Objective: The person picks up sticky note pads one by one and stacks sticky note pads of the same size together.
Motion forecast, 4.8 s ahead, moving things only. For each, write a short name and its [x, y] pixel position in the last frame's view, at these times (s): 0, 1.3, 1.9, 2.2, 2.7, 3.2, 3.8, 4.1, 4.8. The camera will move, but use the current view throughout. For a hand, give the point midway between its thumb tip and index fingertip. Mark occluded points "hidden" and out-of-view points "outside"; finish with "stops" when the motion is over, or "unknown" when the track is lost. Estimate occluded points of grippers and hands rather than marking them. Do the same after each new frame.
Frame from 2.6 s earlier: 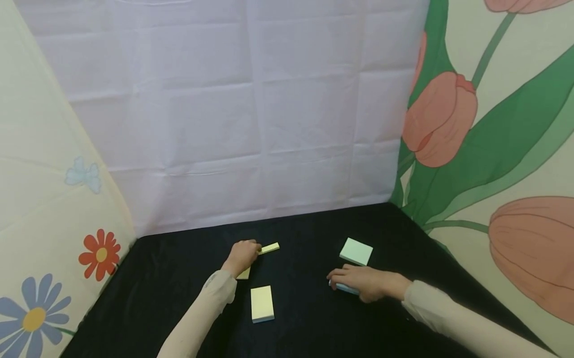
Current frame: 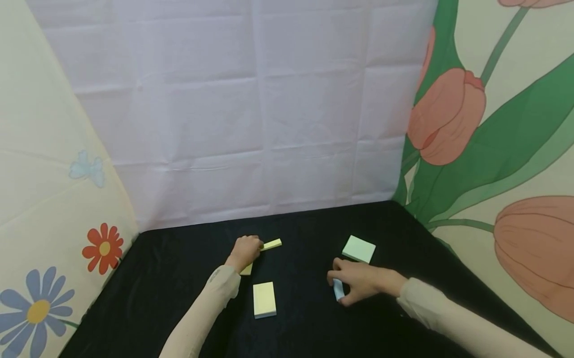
narrow blue sticky note pad: [339, 289] [318, 292] [311, 294] [308, 294] [305, 295] [300, 295] [295, 296] [294, 298] hidden
right hand: [348, 295] [327, 299] [320, 301] [317, 302] [312, 302] [308, 303] [303, 304] [301, 304] unknown

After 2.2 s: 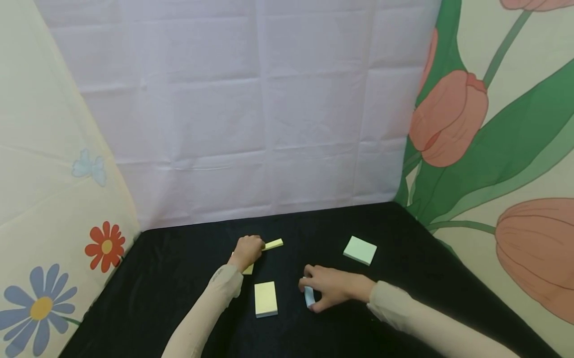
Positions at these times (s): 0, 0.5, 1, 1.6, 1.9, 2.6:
narrow blue sticky note pad: [309, 294] [306, 296] [301, 295] [296, 296] [295, 298] hidden
right hand: [318, 302] [313, 302] [309, 303] [304, 304] [302, 304] unknown

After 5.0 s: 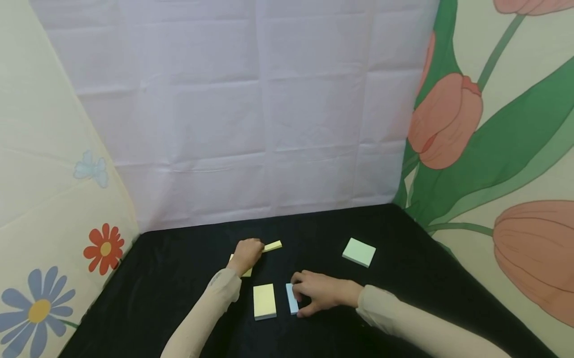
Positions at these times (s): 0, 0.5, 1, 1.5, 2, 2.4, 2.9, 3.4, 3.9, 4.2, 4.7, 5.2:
narrow yellow sticky note pad: [270, 247] [270, 246] [270, 247] [269, 250] [268, 253] [267, 255] [268, 256] [268, 258] [271, 261] [271, 262] [271, 265] [273, 267]
left hand: [273, 251] [276, 252] [276, 251] [277, 249] [276, 255] [276, 256] [277, 257] [277, 259] [280, 262] [279, 263] stops

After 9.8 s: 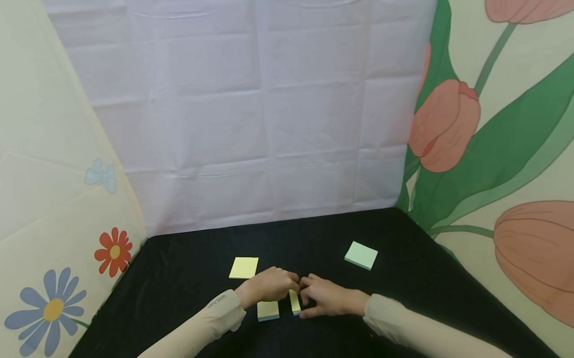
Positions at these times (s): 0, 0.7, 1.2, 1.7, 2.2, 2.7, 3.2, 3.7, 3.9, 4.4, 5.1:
left hand: [307, 292] [307, 290] [306, 286] [304, 281] [298, 276] [293, 275] [292, 276] [287, 277] [283, 276] [277, 275] [271, 276]
right hand: [316, 315] [316, 315] [317, 315] [317, 314] [318, 310] [319, 305] [321, 300] [322, 292] [323, 291] [327, 285] [334, 280]

